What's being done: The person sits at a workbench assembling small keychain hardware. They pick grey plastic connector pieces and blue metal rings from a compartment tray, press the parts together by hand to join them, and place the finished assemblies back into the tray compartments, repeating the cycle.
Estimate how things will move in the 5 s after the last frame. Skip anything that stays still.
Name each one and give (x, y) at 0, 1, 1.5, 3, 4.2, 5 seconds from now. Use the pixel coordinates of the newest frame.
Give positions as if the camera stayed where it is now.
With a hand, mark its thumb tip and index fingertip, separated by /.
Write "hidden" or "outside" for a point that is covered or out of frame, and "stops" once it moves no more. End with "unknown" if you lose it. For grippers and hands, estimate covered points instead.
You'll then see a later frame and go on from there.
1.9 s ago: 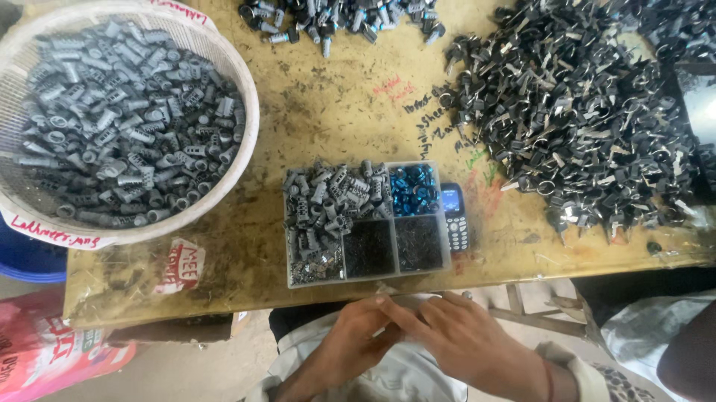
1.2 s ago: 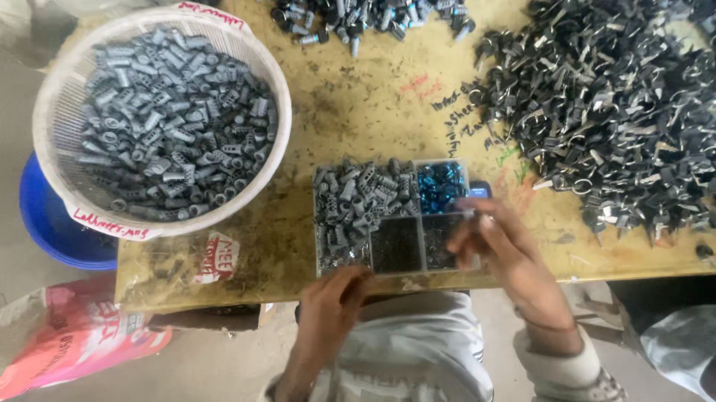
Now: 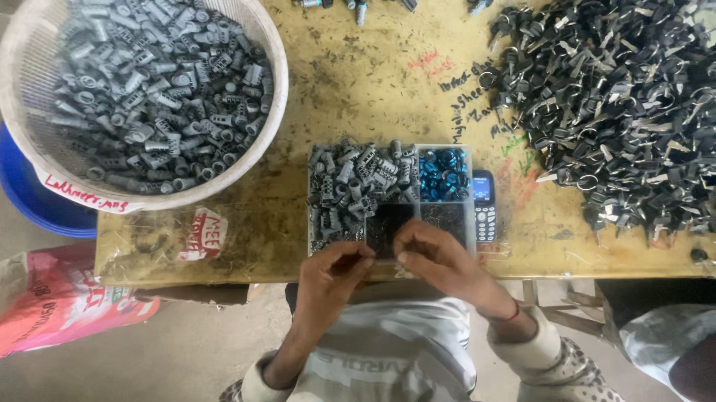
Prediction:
left hand: (368, 263)/(369, 251) (396, 278)/(399, 262) (400, 277)/(403, 263) (396, 269)/(401, 263) (398, 276)/(406, 266) (397, 299)/(401, 297)
right hand: (400, 258)/(397, 251) (415, 277)/(413, 268) (419, 276)/(412, 276) (458, 246)/(458, 228) (419, 276)/(425, 270) (417, 285)/(414, 269)

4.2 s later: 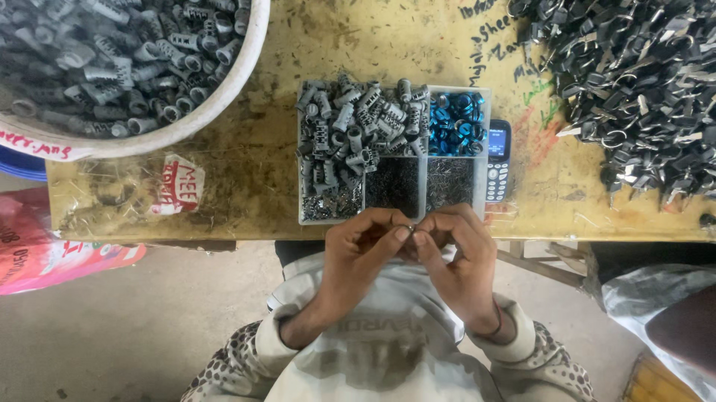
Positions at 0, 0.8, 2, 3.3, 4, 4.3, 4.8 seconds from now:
blue metal cap: hidden hidden hidden hidden hidden (475, 129) (426, 233)
left hand: (399, 233)/(407, 223) (396, 257)/(400, 254) (407, 246)/(406, 243) (408, 253)/(415, 242) (404, 228)/(412, 222) (403, 230)/(406, 228) (402, 254)/(408, 239)
right hand: (420, 233)/(428, 228) (418, 243)/(416, 227) (433, 237)/(422, 218) (438, 161)/(446, 134) (450, 107)/(459, 103) (480, 117)/(473, 116) (439, 242)/(433, 221)

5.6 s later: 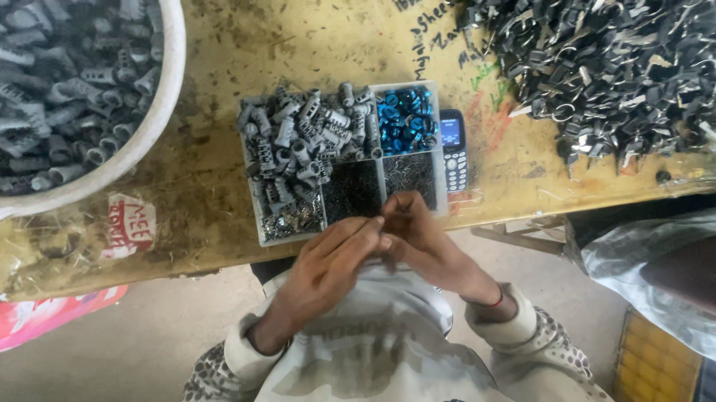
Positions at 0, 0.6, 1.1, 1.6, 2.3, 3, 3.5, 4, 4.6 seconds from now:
grey lock cylinder: (379, 243) (374, 252) (373, 249) (381, 250) (401, 263) (494, 139) stops
blue metal cap: (391, 237) (387, 244) (383, 244) (388, 248) (443, 197) (500, 146) stops
black-headed keys on a ring: hidden (573, 119) (556, 102) (451, 222) (412, 266) (505, 164) stops
left hand: (372, 251)/(372, 225) (377, 252)/(382, 232) (376, 252)/(381, 232) (384, 253)/(386, 234) (398, 275)/(399, 245) (312, 221)/(309, 215) (313, 226)/(310, 214) (335, 229)/(334, 218) (366, 236)/(371, 219)
right hand: (390, 243)/(390, 219) (543, 107)/(551, 102) (553, 100)/(562, 90) (483, 249)/(480, 237) (422, 276)/(409, 240) (418, 226)/(407, 216) (373, 205)/(372, 191) (376, 207)/(373, 205) (385, 229)/(376, 226)

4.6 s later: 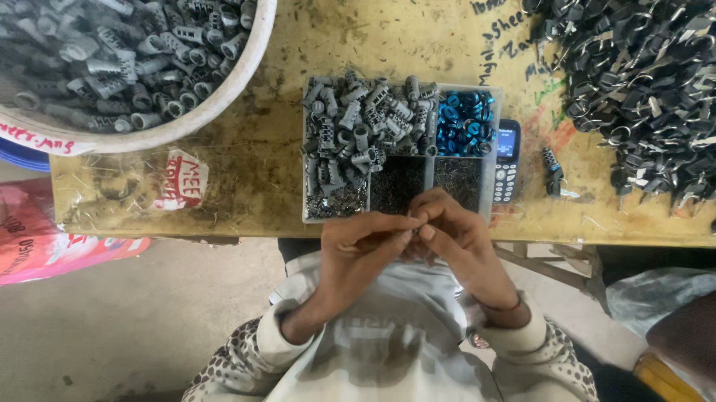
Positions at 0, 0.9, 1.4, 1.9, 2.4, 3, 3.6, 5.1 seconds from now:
left hand: (405, 234)/(414, 219) (399, 238)/(403, 230) (401, 241)/(404, 233) (409, 242)/(413, 235) (407, 247)/(412, 237) (402, 247)/(407, 240) (400, 248)/(403, 243) (401, 249)/(392, 248)
right hand: (425, 231)/(415, 226) (458, 200)/(461, 191) (477, 193)/(475, 185) (427, 248)/(430, 235) (425, 255)/(426, 241) (421, 250)/(413, 238) (440, 188)/(438, 166) (432, 240)/(420, 233)

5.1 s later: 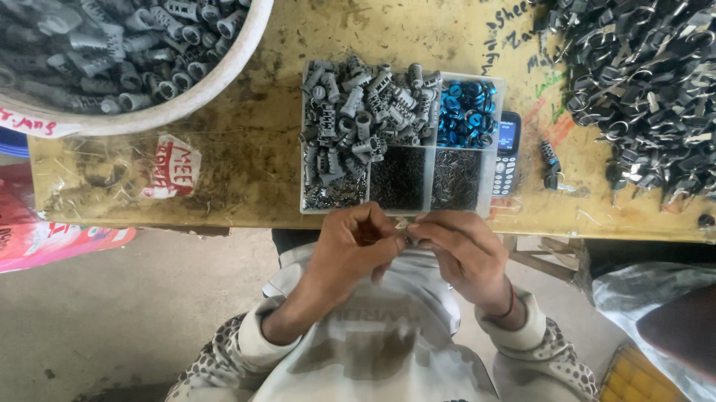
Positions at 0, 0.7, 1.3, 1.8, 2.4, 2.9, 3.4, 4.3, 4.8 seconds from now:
grey lock cylinder: (548, 153) (548, 153) (548, 153) (548, 153) (548, 153) (548, 153) (548, 153) (537, 193) (595, 215)
black-headed keys on a ring: (554, 180) (554, 180) (554, 180) (554, 180) (554, 180) (554, 180) (554, 180) (554, 184) (557, 201)
grey lock cylinder: (409, 238) (411, 244) (412, 235) (410, 229) (412, 223) (420, 225) (417, 229) (412, 237) (419, 227)
left hand: (399, 241)/(389, 240) (401, 246)/(389, 247) (401, 238)/(396, 237) (410, 243)/(406, 220) (406, 234)/(414, 228) (409, 247)/(416, 236) (398, 257)/(420, 226) (413, 237)/(424, 218) (422, 233)/(429, 213)
right hand: (430, 233)/(418, 226) (429, 239)/(420, 229) (425, 234)/(421, 221) (414, 241)/(417, 218) (473, 154)/(479, 145) (440, 229)/(435, 215) (422, 239)/(430, 215) (543, 197)/(553, 178) (537, 202)/(553, 188)

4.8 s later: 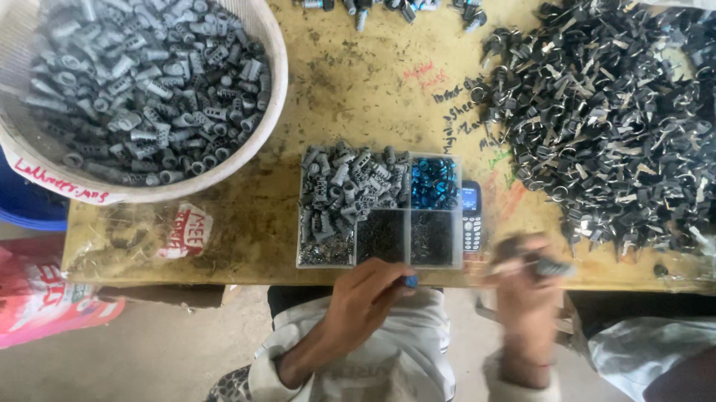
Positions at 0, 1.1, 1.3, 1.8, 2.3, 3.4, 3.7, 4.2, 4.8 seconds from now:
left hand: (404, 290)/(408, 270) (369, 286)/(376, 286) (337, 264)/(339, 256) (325, 270)/(336, 249) (353, 264)/(351, 253) (381, 273)/(389, 262) (377, 280)/(386, 272) (382, 287)/(384, 279) (384, 274)/(387, 268)
right hand: (504, 260)/(514, 246) (453, 220)/(482, 170) (414, 245)/(414, 228) (399, 262)/(387, 234) (393, 256)/(391, 241) (394, 279)/(392, 273) (394, 284)/(391, 277) (404, 275)/(399, 259) (434, 244)/(435, 231)

